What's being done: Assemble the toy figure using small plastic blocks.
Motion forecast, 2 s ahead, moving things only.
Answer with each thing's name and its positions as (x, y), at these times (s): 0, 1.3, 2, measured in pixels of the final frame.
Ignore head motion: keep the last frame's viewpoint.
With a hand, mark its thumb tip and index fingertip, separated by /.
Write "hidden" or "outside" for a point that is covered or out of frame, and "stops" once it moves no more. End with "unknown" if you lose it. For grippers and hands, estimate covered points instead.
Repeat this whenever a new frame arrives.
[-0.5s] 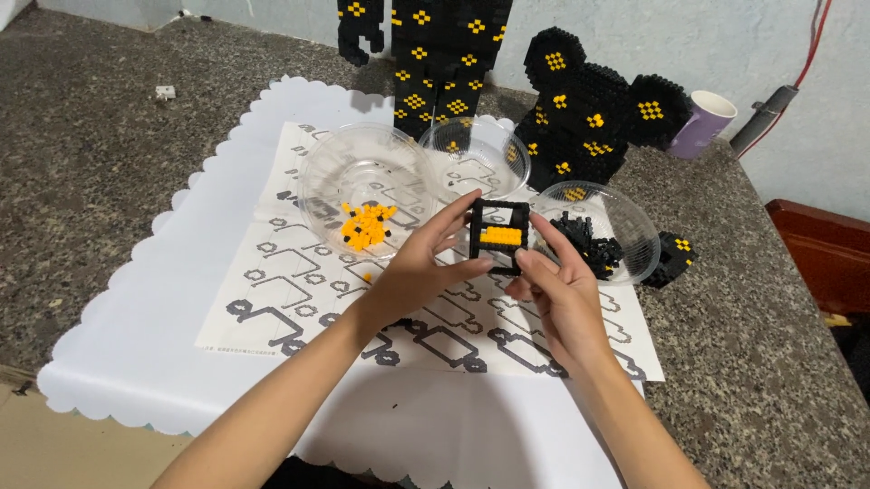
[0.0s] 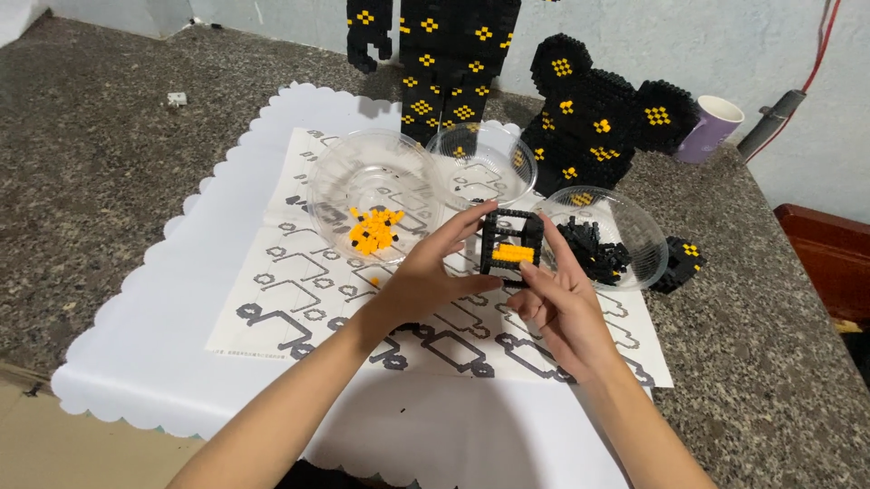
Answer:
left hand: (505, 283)/(497, 200) (394, 219)/(404, 216) (476, 249)/(487, 250)
right hand: (525, 269)/(540, 224) (530, 264)/(545, 215) (497, 288)/(537, 220)

